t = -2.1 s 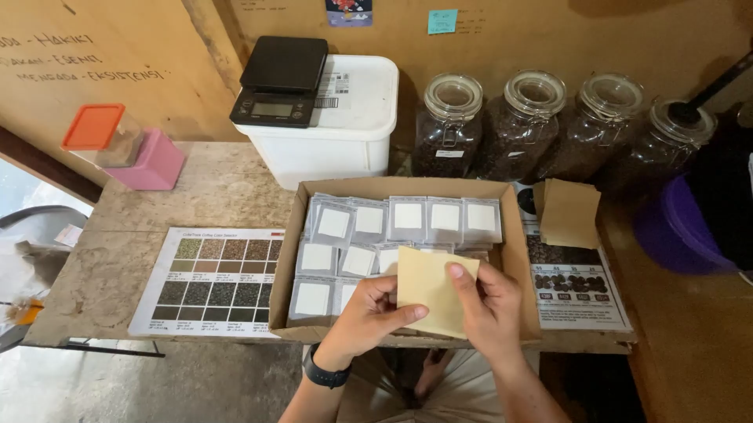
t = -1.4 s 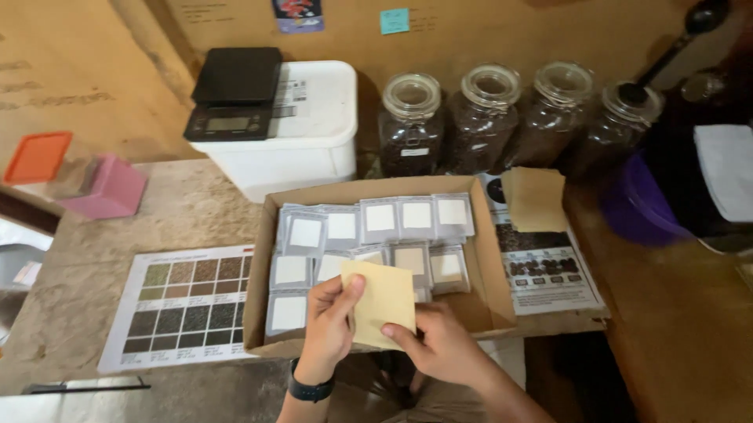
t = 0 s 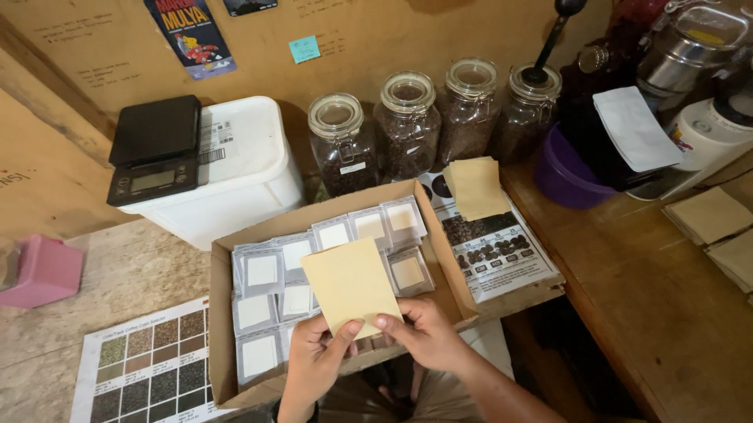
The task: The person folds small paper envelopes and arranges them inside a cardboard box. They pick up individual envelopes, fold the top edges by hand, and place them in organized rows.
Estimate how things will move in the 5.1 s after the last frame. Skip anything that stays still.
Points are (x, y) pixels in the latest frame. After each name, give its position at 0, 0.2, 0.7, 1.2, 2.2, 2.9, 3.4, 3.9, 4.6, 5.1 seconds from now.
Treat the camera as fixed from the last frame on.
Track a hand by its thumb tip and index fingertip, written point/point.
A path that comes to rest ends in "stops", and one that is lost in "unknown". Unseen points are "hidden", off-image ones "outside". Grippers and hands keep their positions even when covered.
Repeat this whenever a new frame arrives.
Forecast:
tan paper envelope: (352, 288) (352, 287) (359, 283) (366, 277) (365, 278) (358, 291) (364, 303) (370, 318) (369, 328) (376, 316)
left hand: (357, 323)/(361, 335) (349, 321)/(354, 339) (356, 321)/(365, 323) (359, 324)/(366, 332) (358, 317)/(363, 336) (355, 317)/(368, 323) (357, 317)/(364, 338) (365, 326)/(361, 348) (349, 319)/(344, 346) (361, 328)/(371, 333)
right hand: (376, 321)/(378, 335) (377, 329)/(373, 336) (382, 317)/(371, 322) (389, 308)/(381, 318) (386, 310)/(380, 319) (380, 319)/(379, 330) (382, 311)/(368, 304) (381, 316)/(368, 303) (378, 321)/(374, 327) (387, 310)/(375, 313)

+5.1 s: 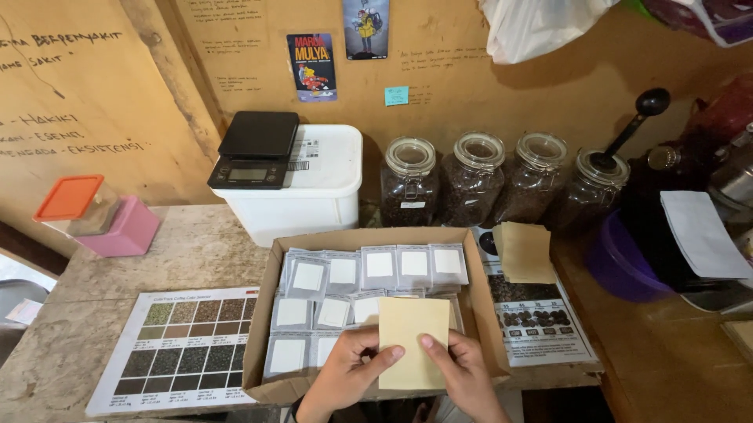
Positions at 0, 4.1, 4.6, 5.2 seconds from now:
tan paper envelope: (414, 342) outside outside outside
right hand: (425, 339)/(410, 340) outside outside (752, 365)/outside

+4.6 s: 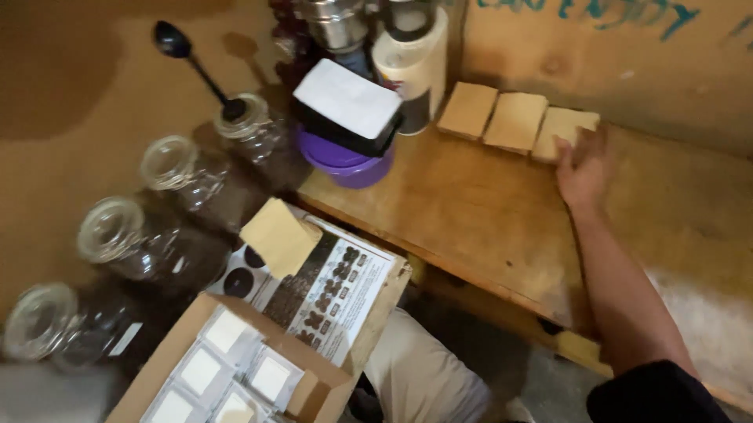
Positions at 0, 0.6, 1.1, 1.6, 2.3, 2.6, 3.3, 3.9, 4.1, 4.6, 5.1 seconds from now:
tan paper envelope: (279, 236) (279, 236) (269, 239) (271, 240) (219, 413) outside outside outside outside outside outside
right hand: (563, 140)/(583, 127) (442, 181)/(445, 175) (302, 261)/(272, 249) (301, 264)/(283, 258) (228, 390)/(228, 389) (241, 415)/(233, 405) outside outside outside outside outside

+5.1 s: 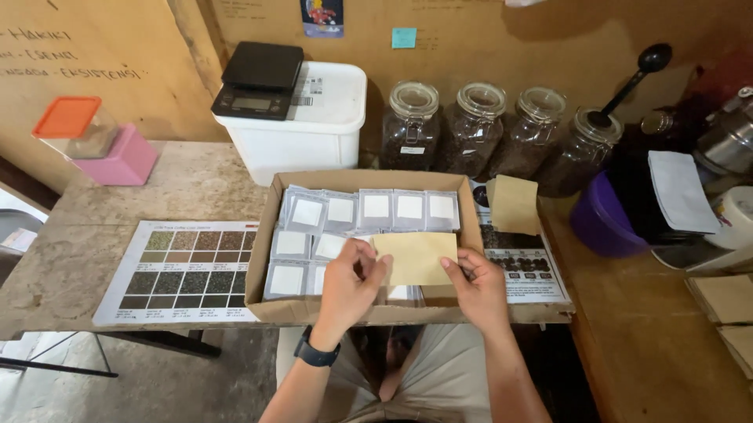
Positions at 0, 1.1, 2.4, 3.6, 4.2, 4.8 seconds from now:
tan paper envelope: (415, 258) (418, 252) (416, 249) (360, 240) (353, 236) (386, 226)
left hand: (384, 259)/(372, 259) (412, 265)/(396, 269) (411, 263)/(402, 264) (389, 256)/(387, 266) (392, 252)/(391, 257) (397, 235)/(391, 232)
right hand: (444, 260)/(442, 257) (444, 259)/(443, 258) (440, 258)/(440, 254) (400, 271)/(395, 255) (403, 265)/(401, 263) (413, 239)/(415, 235)

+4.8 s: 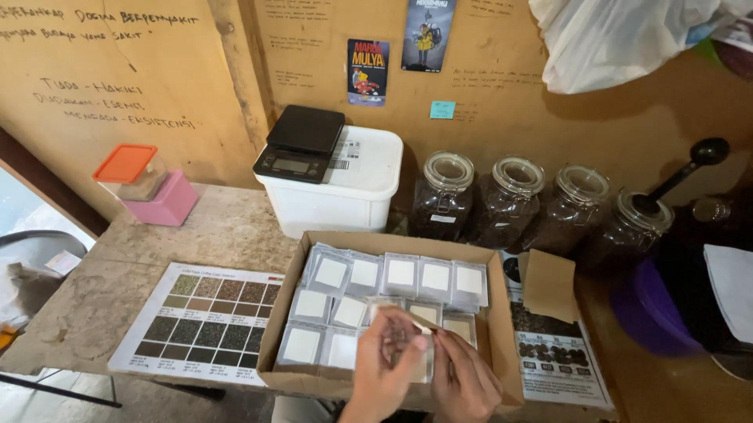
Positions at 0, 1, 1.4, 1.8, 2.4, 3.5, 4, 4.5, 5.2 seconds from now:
tan paper envelope: (409, 321) (379, 323) (381, 332) (385, 339) (381, 343) (399, 333) (406, 334) (342, 304) (331, 302)
left hand: (420, 335)/(415, 328) (371, 304)/(363, 272) (375, 310)/(365, 268) (379, 316)/(355, 265) (370, 315)/(359, 267) (383, 321)/(377, 275) (402, 333)/(375, 273) (321, 297)/(327, 272) (302, 290)/(316, 274)
right hand: (437, 339)/(440, 335) (420, 354)/(417, 351) (417, 367)/(407, 368) (422, 394)/(408, 367) (402, 390)/(394, 364) (391, 381)/(399, 366) (395, 381)/(402, 354) (422, 366)/(417, 351) (430, 327)/(451, 349)

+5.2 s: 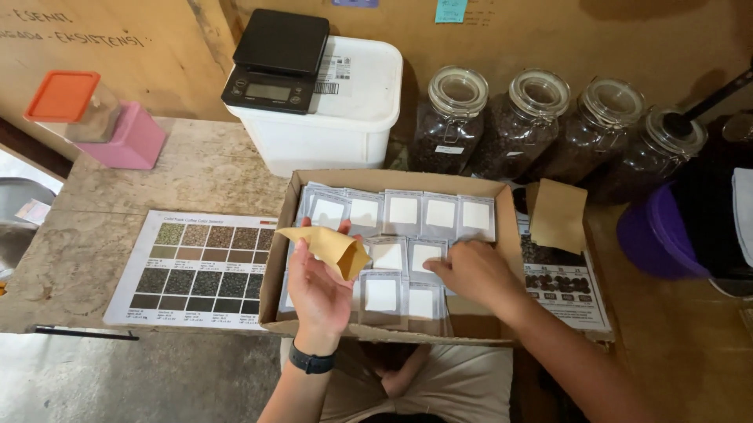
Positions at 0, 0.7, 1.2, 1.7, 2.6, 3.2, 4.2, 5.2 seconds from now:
tan paper envelope: (328, 249) (329, 247) (331, 243) (325, 246) (327, 244) (333, 244) (348, 255) (423, 257)
white drip coffee sachet: (467, 263) (439, 256) (386, 272) (370, 267) (369, 263) (366, 269) hidden hidden
left hand: (295, 240)/(309, 219) (296, 239)/(305, 217) (304, 236)/(309, 218) (300, 241)/(300, 219) (306, 244)/(299, 215) (304, 240)/(312, 219) (322, 247)/(339, 219) (409, 295)/(410, 272)
right hand: (434, 268)/(456, 288) (450, 262)/(456, 250) (409, 282)/(407, 273) (393, 278)/(386, 268) (390, 275)/(378, 268) (384, 275)/(382, 267) (364, 289)/(364, 265) (442, 269)/(468, 240)

